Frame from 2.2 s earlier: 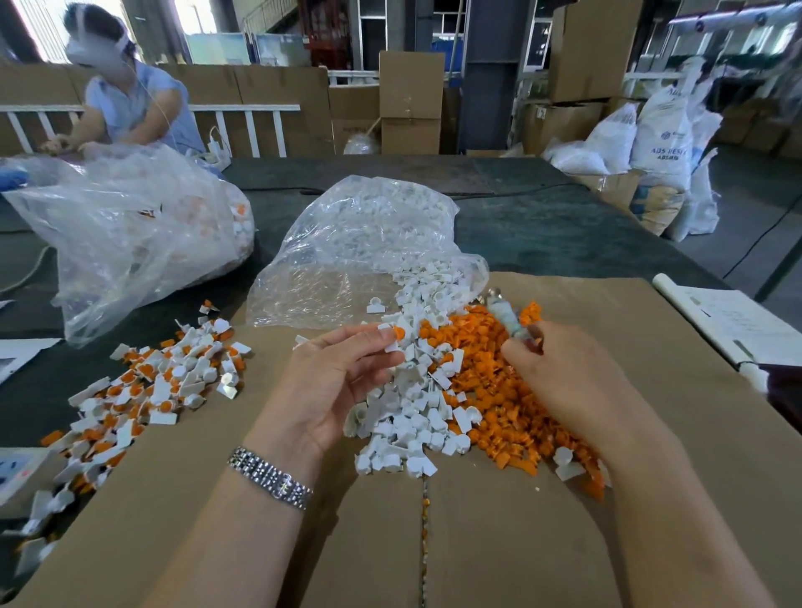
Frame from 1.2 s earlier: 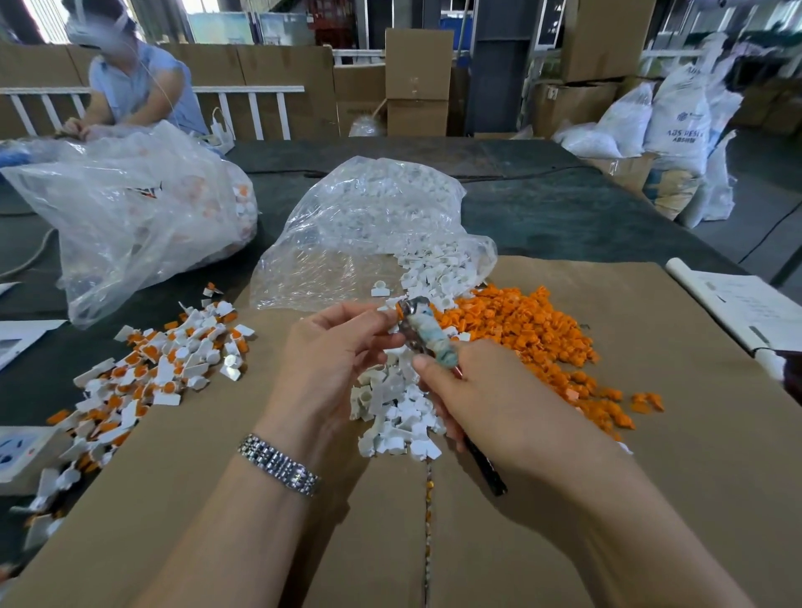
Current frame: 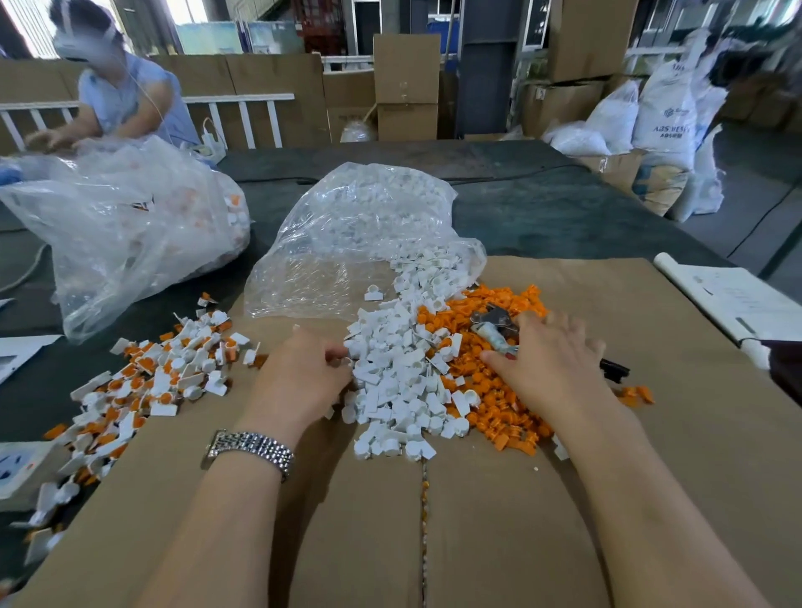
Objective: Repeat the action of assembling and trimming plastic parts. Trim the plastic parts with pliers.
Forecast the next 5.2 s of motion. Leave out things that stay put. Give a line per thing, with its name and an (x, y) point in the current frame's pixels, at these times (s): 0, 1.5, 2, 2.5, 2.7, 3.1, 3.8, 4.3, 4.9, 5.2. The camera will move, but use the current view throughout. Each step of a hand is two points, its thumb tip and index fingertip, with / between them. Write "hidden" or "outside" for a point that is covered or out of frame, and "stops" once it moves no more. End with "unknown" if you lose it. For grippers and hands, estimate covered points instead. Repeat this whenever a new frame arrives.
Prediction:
pliers with taped red-black handles: (511, 341) (565, 354) (565, 354) (565, 354) (565, 354) (565, 354) (565, 354) (510, 347) (471, 332) (436, 351)
white plastic clip: hidden (412, 351) (416, 334) (406, 321) (405, 317) (409, 329) (407, 334) (392, 324) (373, 302) (372, 301)
orange plastic insert: hidden (418, 341) (420, 329) (423, 315) (420, 313) (421, 330) (419, 341) (403, 331) (386, 305) (384, 305)
left hand: (342, 359)/(350, 359) (422, 380)/(420, 331) (421, 344)/(428, 326) (415, 332)/(421, 309) (412, 327)/(421, 304) (412, 326)/(427, 335) (415, 348)/(414, 342) (399, 336)/(401, 331) (381, 309)/(383, 307) (379, 308)/(377, 309)
right hand: (479, 349)/(518, 328) (420, 331)/(420, 335) (425, 328)/(434, 331) (417, 329)/(428, 316) (423, 328)/(417, 295) (420, 340)/(421, 319) (416, 355)/(419, 335) (496, 351)/(544, 353) (456, 353)/(443, 361) (417, 361)/(414, 394)

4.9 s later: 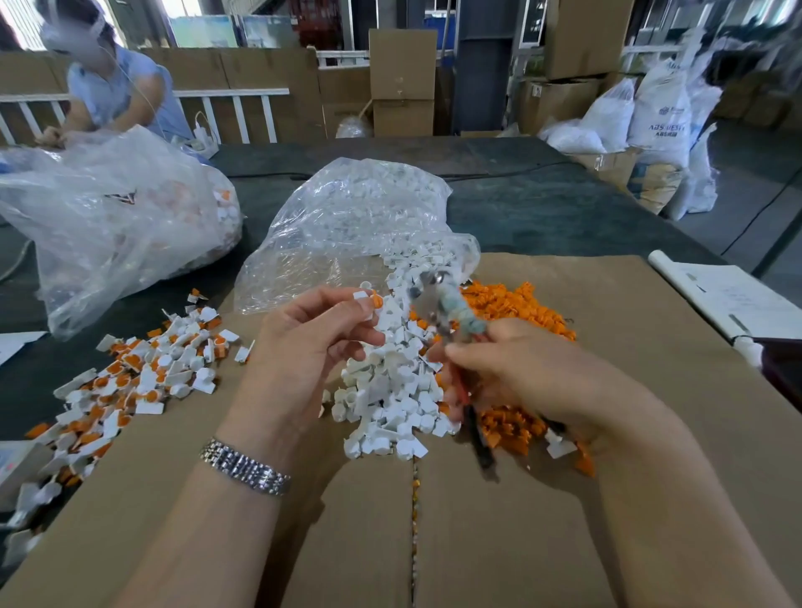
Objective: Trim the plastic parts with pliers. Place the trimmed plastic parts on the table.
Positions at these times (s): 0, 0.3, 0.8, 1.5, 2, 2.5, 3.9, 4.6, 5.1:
pliers with taped red-black handles: (461, 328) (425, 348) (421, 351) (472, 295) (502, 332) (499, 338) (504, 326) stops
white plastic clip: (363, 298) (362, 296) (362, 300) (323, 302) (311, 313) (301, 322) hidden hidden hidden
orange plastic insert: (376, 301) (375, 301) (373, 302) (330, 302) (317, 313) (305, 324) hidden hidden hidden
left hand: (372, 306)/(373, 303) (369, 304)/(368, 305) (368, 307)/(371, 309) (317, 298)/(325, 300) (294, 326)/(298, 298) (309, 326)/(305, 293) (390, 342)/(396, 321) (400, 341)/(409, 320) (399, 338)/(408, 316)
right hand: (447, 350)/(435, 358) (408, 358)/(404, 391) (395, 350)/(407, 390) (453, 291)/(452, 338) (479, 343)/(520, 328) (475, 348)/(516, 328) (468, 351)/(462, 342) (449, 352)/(454, 342) (453, 313)/(448, 298)

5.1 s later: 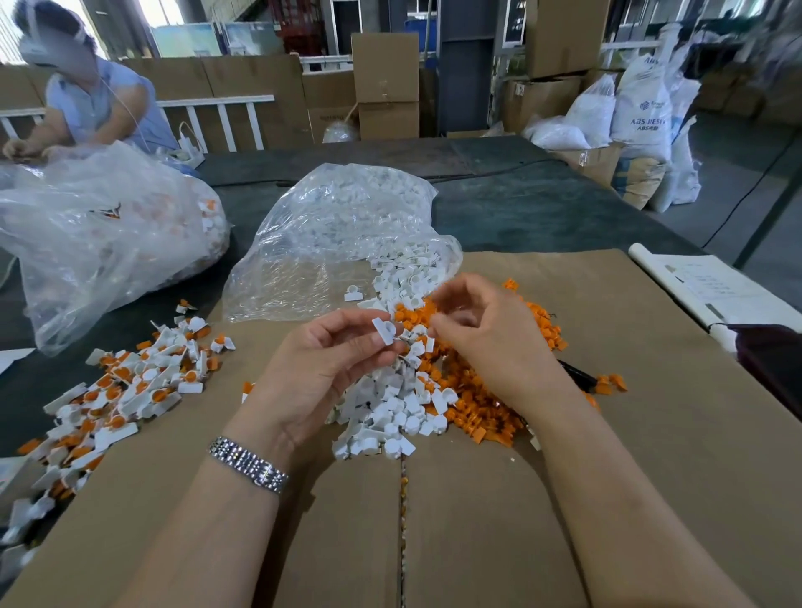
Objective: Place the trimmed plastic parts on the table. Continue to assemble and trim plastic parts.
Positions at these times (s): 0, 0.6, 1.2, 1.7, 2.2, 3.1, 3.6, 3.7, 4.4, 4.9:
pliers with taped red-black handles: (566, 370) (566, 370) (566, 370) (566, 370) (566, 370) (485, 347) (461, 315) (441, 329) (408, 350) (424, 323)
white plastic clip: (385, 331) (386, 332) (388, 330) (382, 329) (380, 330) (372, 335) (359, 316) (357, 312) (358, 311) (327, 303)
orange plastic insert: (430, 308) (396, 322) (399, 311) (396, 325) (393, 334) (382, 336) (369, 314) (366, 310) (368, 312) (334, 303)
left hand: (382, 340)/(390, 318) (386, 340)/(392, 317) (396, 329)/(394, 312) (375, 333)/(390, 319) (385, 340)/(394, 327) (379, 345)/(378, 337) (363, 315)/(363, 311) (362, 312)/(361, 306) (365, 315)/(364, 314) (324, 300)/(327, 302)
right hand: (434, 314)/(428, 299) (405, 316)/(401, 311) (396, 318)/(402, 326) (398, 337)/(387, 306) (398, 340)/(391, 320) (465, 358)/(507, 352) (448, 331)/(441, 351) (428, 343)/(427, 361) (381, 350)/(410, 384) (401, 322)/(427, 358)

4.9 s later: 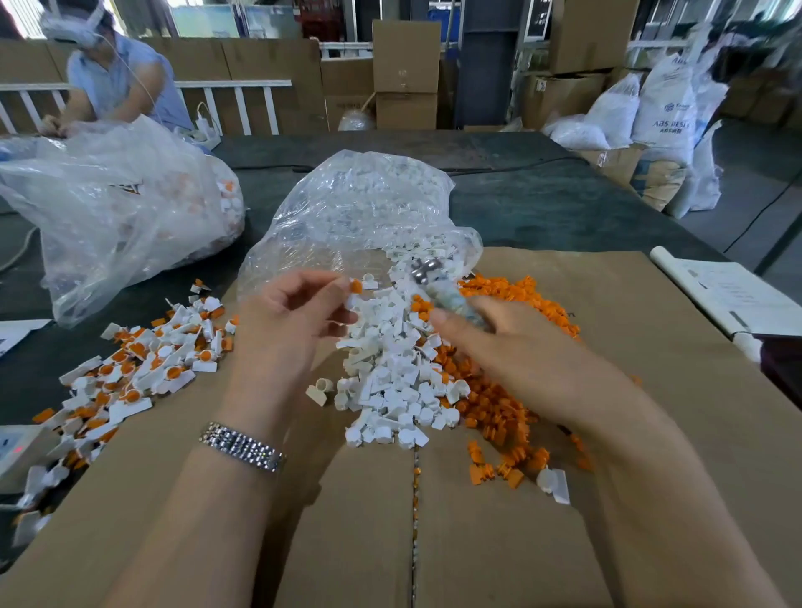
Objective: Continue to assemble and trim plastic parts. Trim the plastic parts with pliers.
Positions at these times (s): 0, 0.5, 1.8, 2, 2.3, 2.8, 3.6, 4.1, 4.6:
pliers with taped red-black handles: (459, 308) (520, 330) (589, 359) stops
white plastic clip: hidden hidden (362, 325) (385, 315) (400, 312) (409, 315) (404, 309) (407, 307) (406, 319)
left hand: (345, 284)/(349, 286) (312, 353)/(320, 347) (360, 338)/(359, 323) (383, 323)/(385, 309) (392, 326)/(398, 308) (401, 323)/(404, 312) (414, 324)/(410, 291) (409, 317)/(411, 296) (405, 322)/(402, 324)
right hand: (427, 309)/(450, 348) (489, 337)/(529, 324) (456, 314)/(449, 306) (434, 312)/(432, 306) (429, 304)/(425, 300) (429, 308)/(422, 305) (425, 317)/(419, 298) (422, 318)/(419, 297) (420, 323)/(419, 304)

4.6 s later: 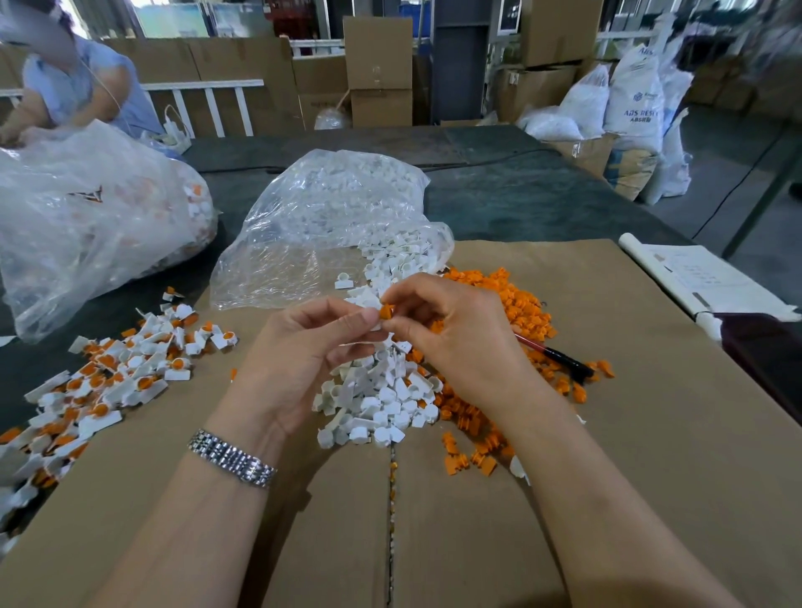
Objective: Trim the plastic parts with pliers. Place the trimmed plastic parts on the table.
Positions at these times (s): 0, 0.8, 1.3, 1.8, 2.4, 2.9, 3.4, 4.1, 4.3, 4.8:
pliers with taped red-black handles: (520, 338) (479, 331) (475, 277) (400, 325) (393, 332) (391, 333) (394, 334) (403, 314) (478, 299) (485, 321)
white plastic clip: (375, 316) (360, 302) (348, 290) (350, 292) (346, 295) (344, 298) (344, 302) (332, 288) (354, 300) (364, 312)
orange plastic insert: (386, 311) (370, 303) (358, 288) (359, 291) (356, 295) (354, 299) (355, 302) (342, 287) (361, 297) (371, 310)
left hand: (373, 319)/(371, 322) (367, 307)/(363, 304) (358, 292)/(358, 296) (358, 290)/(354, 297) (356, 301)/(355, 310) (353, 304)/(353, 311) (352, 308)/(351, 313) (333, 287)/(339, 300) (343, 297)/(355, 309) (359, 309)/(358, 313)
right hand: (389, 319)/(387, 300) (468, 340)/(512, 341) (460, 294)/(460, 317) (386, 334)/(397, 365) (374, 338)/(389, 372) (373, 345)/(375, 375) (376, 346)/(385, 379) (395, 303)/(390, 351) (455, 308)/(474, 310) (459, 329)/(505, 323)

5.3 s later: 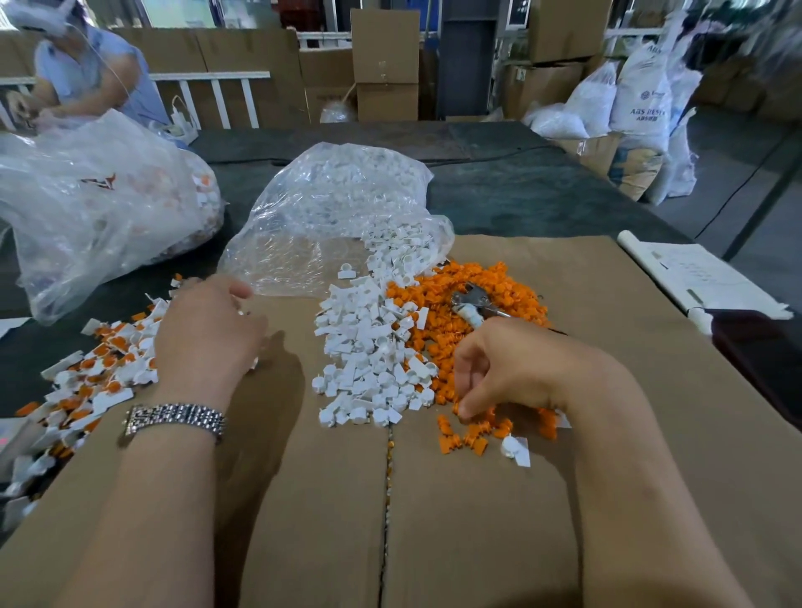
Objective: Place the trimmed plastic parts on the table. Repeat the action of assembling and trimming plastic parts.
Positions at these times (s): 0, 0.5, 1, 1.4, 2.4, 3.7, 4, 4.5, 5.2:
pliers with taped red-black handles: (486, 313) (486, 313) (486, 313) (486, 313) (486, 313) (489, 318) (509, 262) (415, 315) (408, 318)
white plastic clip: hidden (337, 412) (381, 291) (380, 297) (375, 293) (365, 292) (365, 286) (357, 283) (353, 284)
orange plastic insert: (459, 409) (436, 349) (414, 291) (391, 297) (388, 291) (375, 293) (376, 289) (368, 283) (364, 284)
left hand: (253, 313)/(251, 296) (344, 422)/(335, 405) (379, 311)/(374, 295) (377, 312)/(385, 297) (370, 301)/(379, 284) (373, 300)/(370, 300) (376, 296)/(376, 296) (368, 288)/(362, 288) (363, 292)/(360, 294)
right hand: (456, 417)/(462, 398) (450, 338)/(450, 334) (418, 296)/(420, 283) (402, 296)/(398, 290) (386, 305)/(386, 280) (474, 338)/(512, 338) (493, 292)/(481, 293) (395, 320)/(404, 354) (372, 322)/(413, 358)

